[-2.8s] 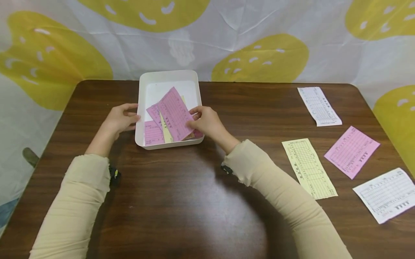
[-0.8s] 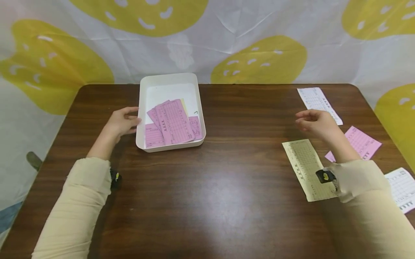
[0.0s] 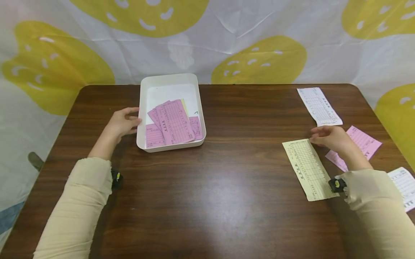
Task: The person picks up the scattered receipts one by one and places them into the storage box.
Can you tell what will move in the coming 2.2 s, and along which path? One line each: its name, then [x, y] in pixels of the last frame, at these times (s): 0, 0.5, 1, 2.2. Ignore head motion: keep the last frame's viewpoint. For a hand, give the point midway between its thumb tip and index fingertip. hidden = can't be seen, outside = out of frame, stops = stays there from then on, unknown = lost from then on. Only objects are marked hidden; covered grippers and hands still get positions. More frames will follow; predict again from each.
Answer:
yellow receipt: [309, 170] [309, 168] [306, 164] [280, 131]
right hand: [306, 135] [303, 138] [304, 138] [300, 117]

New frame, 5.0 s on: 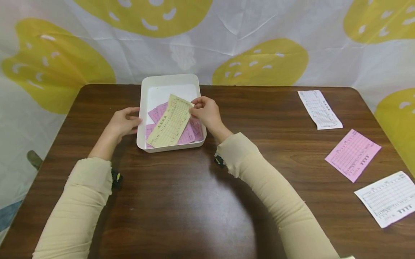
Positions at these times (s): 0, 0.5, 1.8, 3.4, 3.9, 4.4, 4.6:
right hand: [195, 109] [197, 108] [239, 94] unknown

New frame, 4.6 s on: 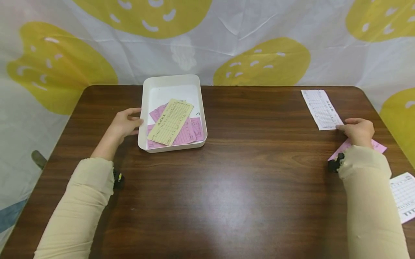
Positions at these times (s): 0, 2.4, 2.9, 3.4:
white receipt: [322, 110] [294, 91] [263, 95] hidden
right hand: [332, 125] [305, 108] [279, 110] unknown

